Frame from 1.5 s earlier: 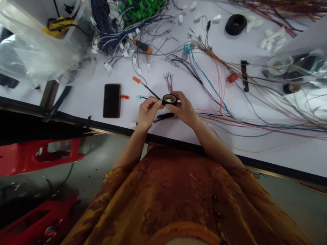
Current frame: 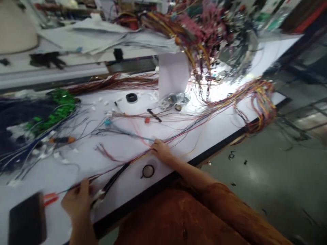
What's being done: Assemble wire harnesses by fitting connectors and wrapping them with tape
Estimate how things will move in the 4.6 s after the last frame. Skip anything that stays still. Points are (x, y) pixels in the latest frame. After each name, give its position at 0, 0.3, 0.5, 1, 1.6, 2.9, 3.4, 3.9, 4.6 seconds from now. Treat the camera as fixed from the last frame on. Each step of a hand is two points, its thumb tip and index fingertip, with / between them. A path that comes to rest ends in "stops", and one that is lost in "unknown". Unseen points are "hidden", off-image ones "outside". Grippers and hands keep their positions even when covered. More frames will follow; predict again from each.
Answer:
multicolored wire harness: (148, 151) (151, 150) (153, 148) (156, 148) (144, 151) (149, 149) (149, 149) (149, 149) (150, 151)
gray wire with white connector: hidden hidden hidden hidden hidden hidden (118, 166) (120, 201) (141, 163)
left hand: (88, 180)/(92, 189) (75, 187)/(69, 199) (41, 187)/(41, 197) (16, 179)/(17, 177) (19, 180)/(12, 182) (60, 136)/(50, 130) (111, 188)/(111, 155) (49, 226)/(66, 221) (133, 165)/(133, 166)
right hand: (150, 150)/(150, 151) (153, 149)/(153, 151) (153, 148)/(154, 149) (149, 146)/(150, 144) (97, 171)/(95, 173) unknown

